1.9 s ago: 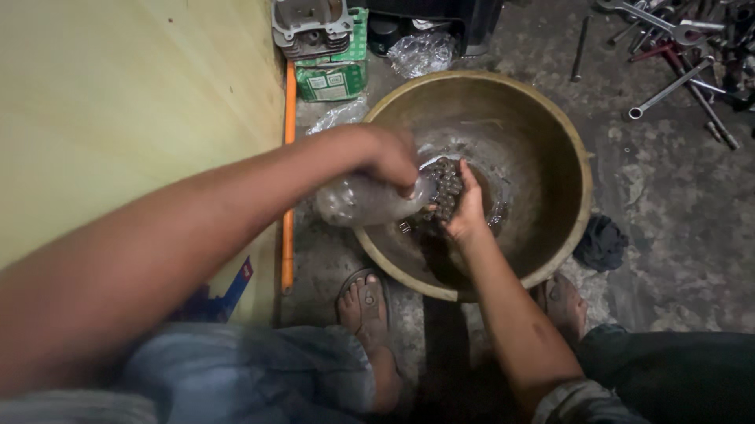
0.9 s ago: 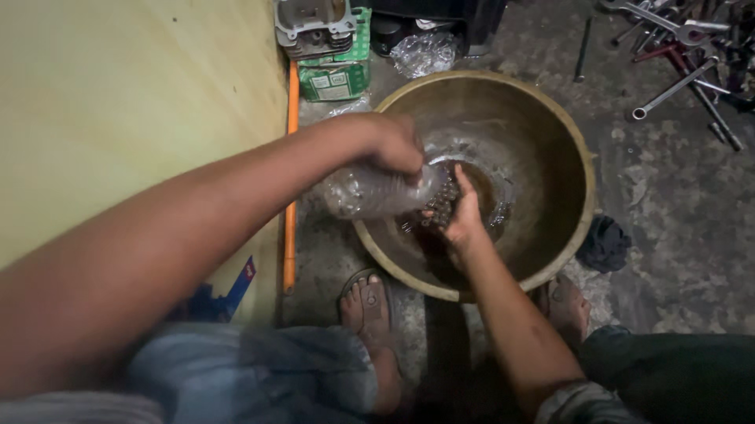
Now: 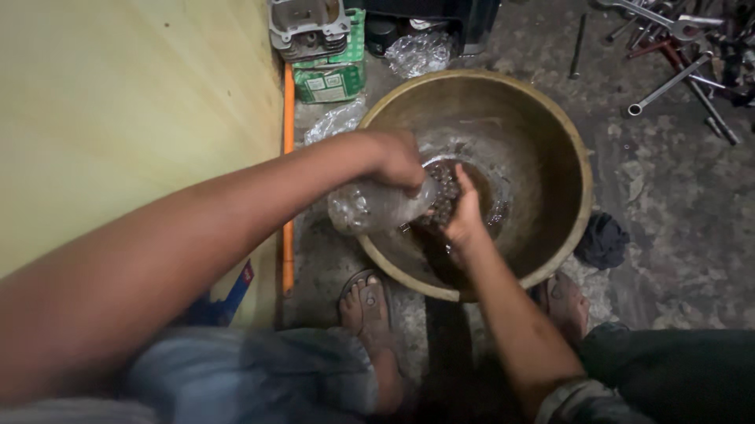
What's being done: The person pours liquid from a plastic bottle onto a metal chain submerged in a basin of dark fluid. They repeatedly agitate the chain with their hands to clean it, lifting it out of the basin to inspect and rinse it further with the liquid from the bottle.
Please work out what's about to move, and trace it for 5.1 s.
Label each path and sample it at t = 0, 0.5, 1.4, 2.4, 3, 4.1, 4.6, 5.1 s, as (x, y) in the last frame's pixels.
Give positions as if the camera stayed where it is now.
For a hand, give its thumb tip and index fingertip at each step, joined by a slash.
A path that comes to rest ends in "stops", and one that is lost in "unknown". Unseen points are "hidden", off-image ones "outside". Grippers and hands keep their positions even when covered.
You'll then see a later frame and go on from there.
clear plastic bottle with blue cap: (380, 204) (390, 195) (380, 217) (405, 97) (392, 126) (407, 135) (404, 137) (401, 138)
dark metal chain: (442, 193) (440, 198) (445, 191) (441, 173) (483, 137) (504, 119) (493, 133) (492, 136)
left hand: (412, 193)/(401, 177) (420, 177)/(405, 167) (415, 193)/(406, 184) (399, 115)/(401, 56) (386, 140)/(391, 94) (396, 152)/(400, 92) stops
right hand: (460, 163)/(432, 172) (457, 166)/(435, 179) (460, 164)/(436, 170) (447, 200)/(437, 187) (501, 158)/(481, 145) (487, 121)/(501, 107) (506, 126)/(509, 111) (515, 115)/(508, 106)

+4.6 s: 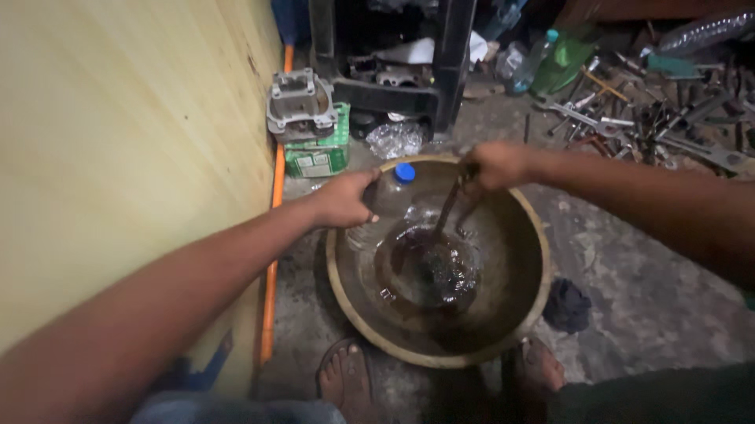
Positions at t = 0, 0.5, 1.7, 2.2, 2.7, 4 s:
clear plastic bottle with blue cap: (382, 204) (380, 204) (380, 210) (380, 210) (382, 210) (390, 217)
dark metal chain: (455, 200) (456, 204) (472, 209) (449, 208) (455, 212) (459, 241)
left hand: (374, 218)/(378, 170) (373, 217)/(378, 171) (373, 222)/(378, 174) (374, 222)/(378, 174) (374, 220)/(379, 173) (380, 228)/(390, 181)
right hand: (465, 195)/(467, 184) (472, 186)/(466, 180) (471, 180)/(474, 175) (462, 187)/(461, 174) (465, 187)/(460, 176) (461, 222)/(471, 212)

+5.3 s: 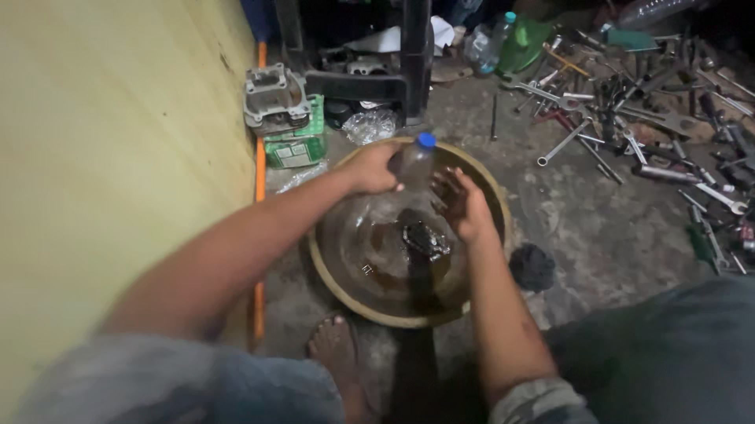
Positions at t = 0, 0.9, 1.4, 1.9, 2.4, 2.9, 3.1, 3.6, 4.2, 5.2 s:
clear plastic bottle with blue cap: (409, 174) (498, 163) (504, 164) (502, 162) (494, 164) (455, 178) (458, 184) (454, 175) (438, 168) (361, 184)
dark metal chain: (425, 240) (421, 223) (432, 232) (416, 226) (431, 208) (390, 205) (383, 208) (395, 227) (398, 210) (403, 216)
left hand: (402, 185)/(404, 148) (412, 201)/(401, 199) (428, 228)/(412, 205) (438, 234)/(435, 225) (431, 209)/(432, 203) (392, 158)/(390, 172) (400, 169)/(399, 176) (415, 187)/(414, 176) (383, 163)/(383, 176) (351, 176)/(357, 173)
right hand: (461, 174)/(449, 173) (481, 173)/(505, 159) (493, 168)/(508, 158) (487, 169)/(504, 161) (477, 170)/(492, 160) (446, 190)/(463, 165) (451, 199)/(466, 176) (441, 180)/(455, 168) (431, 169)/(446, 160) (414, 234)/(421, 217)

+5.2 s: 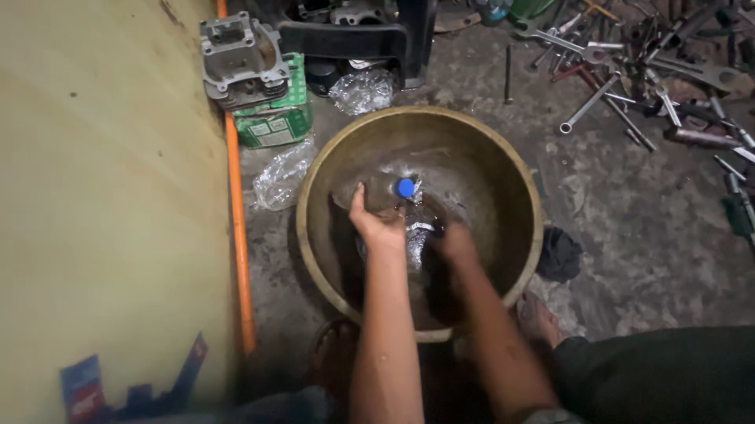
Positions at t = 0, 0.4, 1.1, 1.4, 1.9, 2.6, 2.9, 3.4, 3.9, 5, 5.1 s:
clear plastic bottle with blue cap: (372, 194) (366, 191) (370, 186) (376, 175) (369, 188) (403, 224) (400, 211) (383, 213) (389, 213) (395, 214) (396, 214)
dark metal chain: (420, 224) (412, 205) (412, 228) (418, 231) (431, 209) (442, 254) (435, 269) (423, 263) (421, 249) (421, 256) (420, 256)
left hand: (359, 188)/(365, 181) (353, 186)/(364, 177) (362, 173)/(367, 170) (367, 165)/(372, 162) (361, 178)/(372, 173) (396, 214)/(395, 207) (400, 201)/(394, 204) (398, 208)/(374, 205) (401, 210)/(382, 203) (407, 218)/(391, 211) (408, 217)/(393, 210)
right hand: (432, 242)/(439, 221) (429, 211)/(431, 203) (444, 242)/(453, 237) (443, 227)/(448, 220) (456, 192)/(455, 188) (474, 195)/(472, 203) (463, 221)/(465, 219) (444, 222)/(440, 221) (438, 230)/(430, 231) (442, 228)/(441, 236) (443, 230)/(443, 239)

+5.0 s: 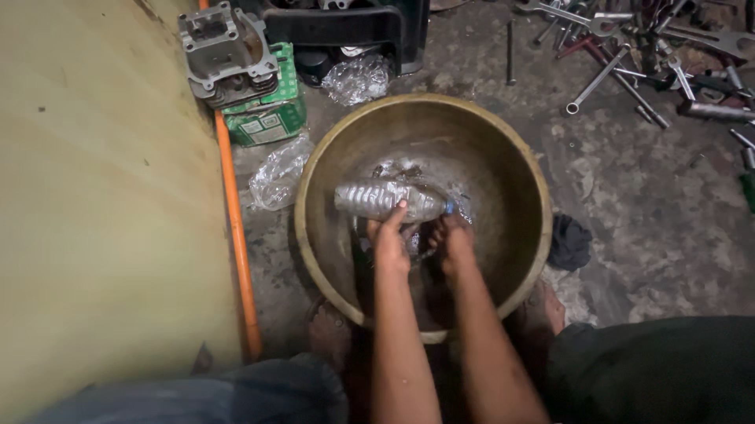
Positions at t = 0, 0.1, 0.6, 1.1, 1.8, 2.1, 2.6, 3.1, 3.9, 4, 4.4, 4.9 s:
dark metal chain: (422, 244) (422, 244) (423, 247) (421, 242) (421, 240) (422, 239) (423, 241) (424, 250) (424, 253) (424, 251) (425, 259) (427, 258)
right hand: (444, 212)/(442, 220) (445, 214)/(446, 223) (441, 217)/(440, 221) (433, 222)/(431, 213) (453, 215)/(446, 207) (446, 219)/(440, 217) (438, 219)/(437, 209) (442, 224)/(436, 218) (442, 222)/(439, 216) (446, 222)/(445, 211) stops

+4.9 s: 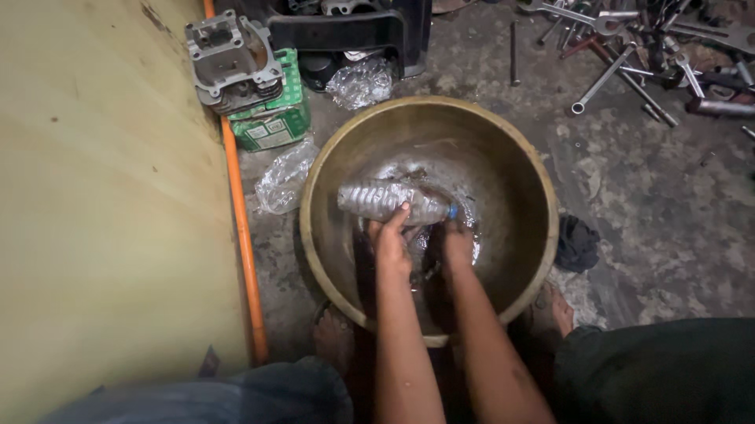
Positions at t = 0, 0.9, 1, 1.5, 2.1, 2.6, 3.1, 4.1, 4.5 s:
dark metal chain: (429, 259) (428, 260) (428, 254) (427, 259) (428, 244) (428, 243) (436, 235) (434, 232) (423, 280)
right hand: (450, 218)/(451, 213) (449, 217)/(451, 210) (443, 219)/(447, 207) (450, 214)/(443, 215) (450, 215)/(444, 209) (452, 219)/(448, 210) (485, 209)/(483, 206) (451, 211)/(437, 213) (412, 272)/(411, 278)

